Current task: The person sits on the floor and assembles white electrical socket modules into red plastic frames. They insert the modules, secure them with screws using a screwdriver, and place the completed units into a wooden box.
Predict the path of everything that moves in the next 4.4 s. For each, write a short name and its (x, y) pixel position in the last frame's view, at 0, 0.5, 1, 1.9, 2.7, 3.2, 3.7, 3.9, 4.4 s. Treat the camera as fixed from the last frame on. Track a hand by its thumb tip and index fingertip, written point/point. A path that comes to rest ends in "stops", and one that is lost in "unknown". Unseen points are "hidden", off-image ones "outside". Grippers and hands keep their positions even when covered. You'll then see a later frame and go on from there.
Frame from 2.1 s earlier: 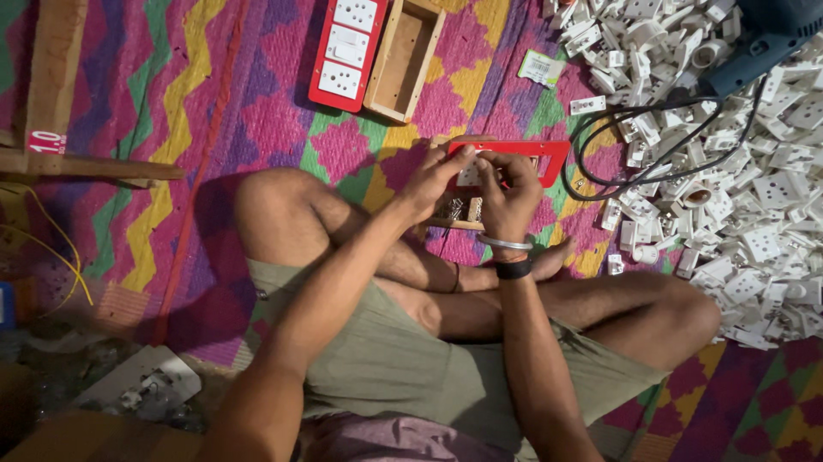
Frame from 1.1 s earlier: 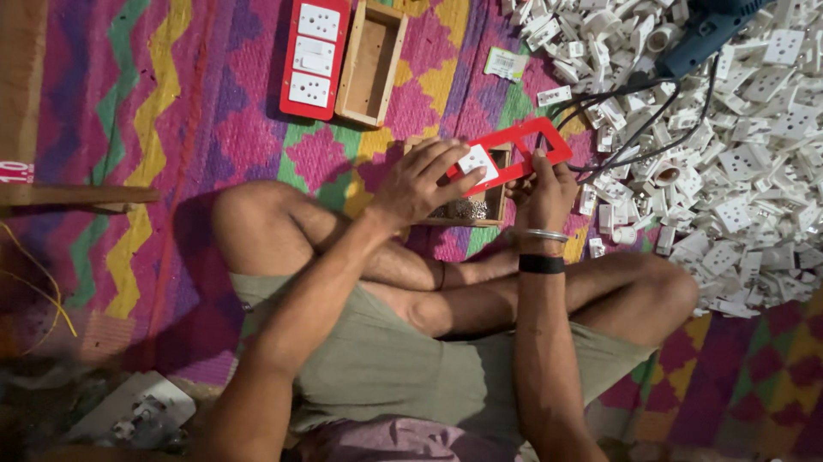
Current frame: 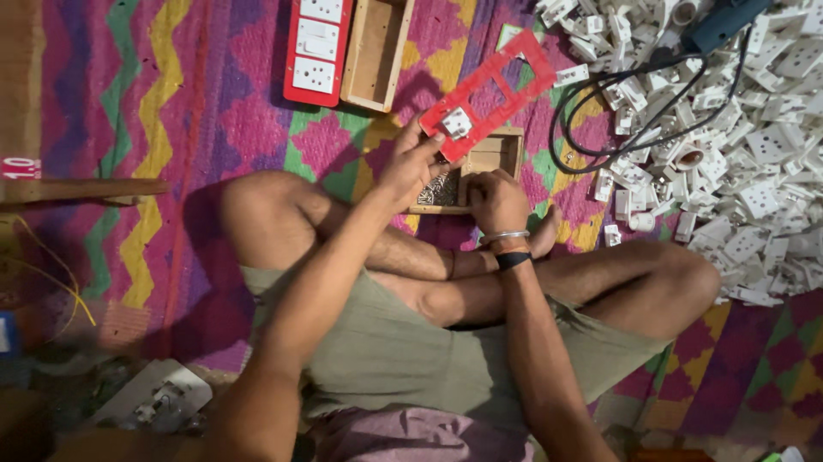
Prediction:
red plastic frame with white socket: (489, 98) (486, 102) (496, 117) (488, 112) (489, 112) (484, 107) (476, 105) stops
left hand: (443, 132)/(446, 108) (445, 134)/(440, 104) (455, 146)/(452, 121) (447, 152)/(447, 129) (446, 154)/(446, 130) (444, 149)/(443, 127) (441, 147)/(438, 128) (443, 147)/(443, 129) (444, 135)/(443, 112)
right hand: (475, 188)/(474, 180) (476, 184)/(479, 180) (482, 154)/(478, 155) (471, 152)/(477, 151) (459, 156)/(479, 151) (463, 163)/(484, 136) (453, 172)/(463, 158) (453, 172)/(459, 160) (479, 198)/(479, 180)

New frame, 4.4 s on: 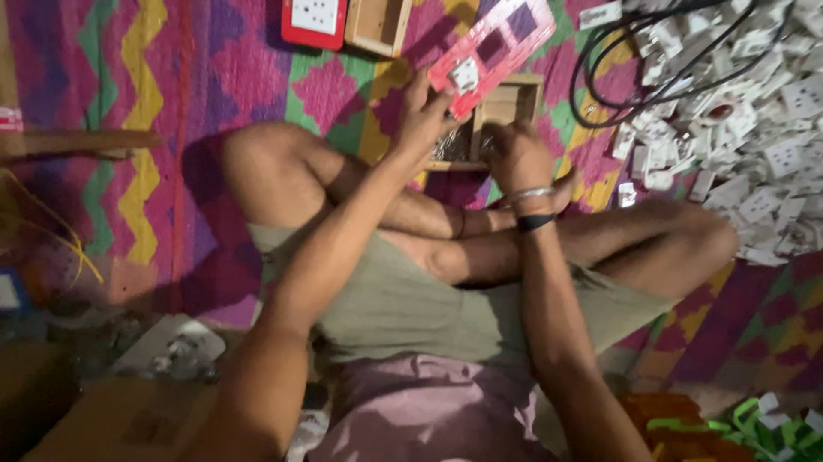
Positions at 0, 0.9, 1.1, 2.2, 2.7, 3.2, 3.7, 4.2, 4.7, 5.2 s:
red plastic frame with white socket: (492, 51) (525, 88) (524, 87) (526, 87) (532, 86) (544, 81) (452, 58) (472, 78) (474, 77) (466, 77)
narrow white switch module: hidden hidden hidden hidden hidden hidden hidden (507, 84) (465, 85) (457, 83)
left hand: (456, 83)/(455, 57) (479, 120)/(485, 87) (477, 120)/(483, 89) (474, 125)/(484, 94) (477, 127)/(488, 92) (479, 130)/(498, 89) (445, 90)/(412, 36) (449, 111)/(446, 47) (457, 113)/(449, 45) (454, 106)/(438, 46)
right hand: (489, 153)/(490, 134) (504, 105)/(505, 100) (502, 108)/(503, 100) (504, 101)/(517, 106) (516, 99)/(533, 110) (553, 97)/(545, 108) (594, 11)/outside (501, 88)/(521, 82) (470, 84)/(483, 76) outside

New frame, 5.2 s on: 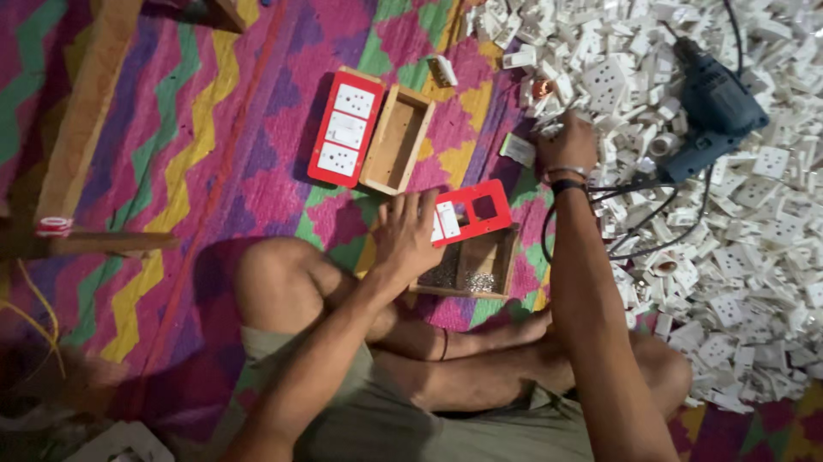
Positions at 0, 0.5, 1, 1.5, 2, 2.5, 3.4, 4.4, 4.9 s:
red plastic frame with white socket: (455, 216) (470, 220) (474, 227) (461, 212) (458, 212) (452, 205) (462, 222) (469, 228) (448, 201)
narrow white switch module: (447, 219) (462, 227) (466, 229) (453, 214) (450, 214) (444, 208) (455, 224) (461, 230) (439, 204)
narrow white switch module: hidden (481, 223) (482, 225) (468, 211) (465, 210) (458, 204) (470, 222) (476, 227) (453, 199)
left hand: (444, 237)/(433, 190) (440, 237)/(448, 195) (448, 244)/(453, 199) (446, 231)/(437, 184) (445, 233)/(434, 185) (441, 225)/(428, 178) (440, 237)/(443, 193) (451, 245)/(448, 203) (436, 224)/(421, 176)
right hand: (533, 127)/(559, 118) (491, 231)/(494, 223) (487, 236)/(501, 234) (471, 249)/(477, 247) (442, 271)/(443, 267) (466, 257)/(453, 251) (484, 248)/(479, 241) (485, 243)/(494, 244) (438, 270)/(441, 261)

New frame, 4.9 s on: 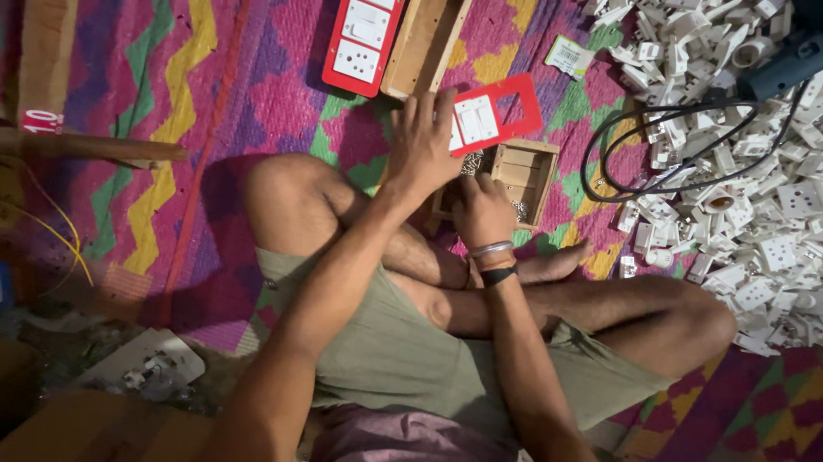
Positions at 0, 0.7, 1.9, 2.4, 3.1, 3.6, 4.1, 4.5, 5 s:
red plastic frame with white socket: (478, 119) (493, 142) (478, 117) (485, 130) (503, 173) (503, 181) (499, 173) (484, 185) (472, 185)
narrow white switch module: (468, 122) (485, 144) (467, 120) (477, 132) (496, 174) (497, 181) (491, 172) (477, 187) (464, 191)
narrow white switch module: (485, 117) (502, 143) (484, 115) (494, 130) (512, 176) (511, 184) (508, 175) (494, 183) (481, 187)
left hand: (462, 146)/(450, 87) (459, 163)/(475, 109) (460, 146)/(449, 87) (468, 152)/(462, 99) (466, 174)/(496, 139) (480, 180)/(501, 145) (463, 178)/(489, 136) (488, 185)/(468, 161) (478, 172)/(463, 168)
right hand: (462, 198)/(465, 187) (495, 175)/(494, 167) (472, 185)/(475, 181) (466, 188)/(475, 187) (525, 163)/(529, 160) (521, 172)/(532, 162) (534, 162)/(557, 141) (543, 171)/(530, 179) (527, 169)/(519, 176)

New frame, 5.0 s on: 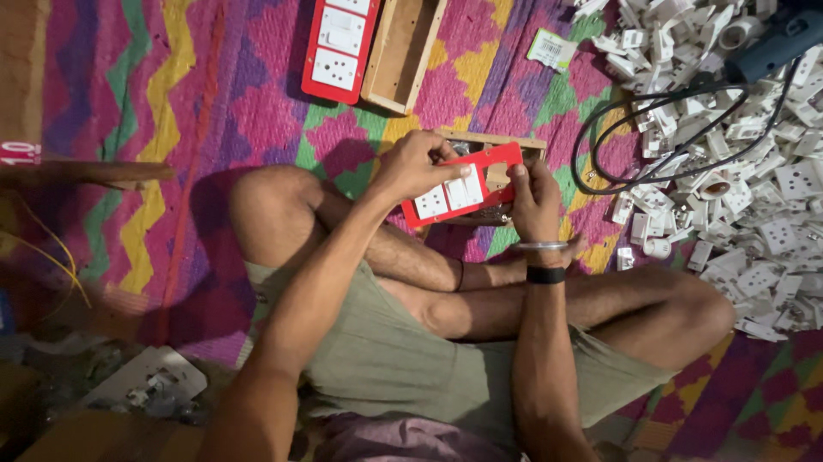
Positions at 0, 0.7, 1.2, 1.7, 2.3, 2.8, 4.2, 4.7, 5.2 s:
red plastic frame with white socket: (463, 185) (463, 186) (463, 189) (461, 190) (469, 191) (467, 195) (468, 223) stops
narrow white switch module: (455, 191) (455, 192) (455, 196) (453, 198) (461, 196) (459, 200) (461, 232) stops
narrow white switch module: (472, 186) (472, 188) (471, 191) (469, 193) (478, 190) (476, 194) (475, 230) stops
left hand: (467, 172)/(453, 169) (469, 172)/(459, 169) (468, 174)/(454, 171) (461, 178)/(450, 169) (473, 172)/(469, 175) (472, 182)/(465, 177) (457, 247)/(469, 200) (459, 243)/(468, 198) (448, 247)/(468, 197)
right hand: (518, 166)/(510, 173) (520, 165)/(514, 172) (519, 164)/(516, 168) (514, 164)/(515, 173) (526, 164)/(518, 173) (522, 164)/(518, 174) (469, 208)/(488, 188) (470, 208)/(490, 197) (477, 211)/(492, 198)

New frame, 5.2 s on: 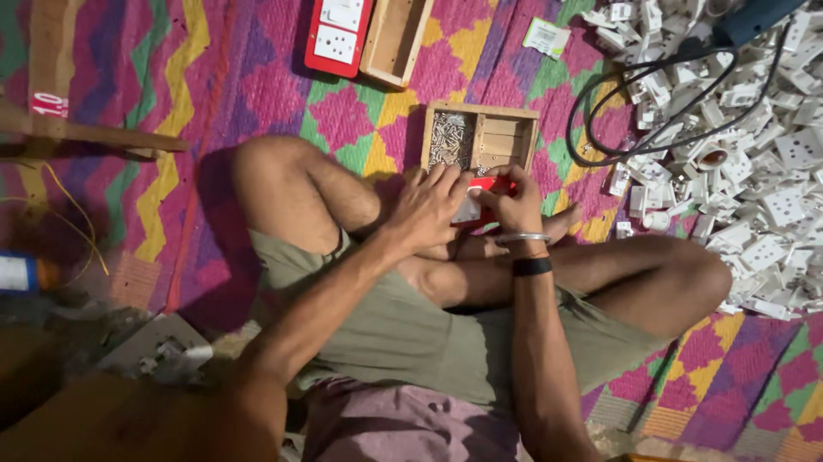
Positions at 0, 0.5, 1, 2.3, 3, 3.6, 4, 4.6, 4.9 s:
red plastic frame with white socket: (468, 201) (466, 200) (467, 197) (454, 195) (417, 110) (456, 126) (475, 143) stops
narrow white switch module: (460, 209) (457, 204) (456, 199) (444, 202) (406, 117) (446, 132) (463, 150) stops
narrow white switch module: (472, 207) (471, 203) (472, 196) (458, 197) (422, 108) (462, 124) (477, 142) stops
left hand: (448, 224)/(467, 174) (443, 223)/(452, 173) (453, 233)/(455, 167) (456, 185)/(457, 173) (403, 147)/(381, 84) (433, 153)/(428, 98) (435, 164)/(448, 115) (458, 171)/(447, 119) (463, 190)/(442, 120)
right hand: (477, 191)/(492, 178) (474, 189)/(490, 178) (507, 169)/(507, 166) (495, 164)/(497, 169) (469, 146)/(471, 138) (479, 159)/(481, 153) (470, 144)/(474, 138) (473, 144)/(488, 145) (511, 149)/(500, 159)

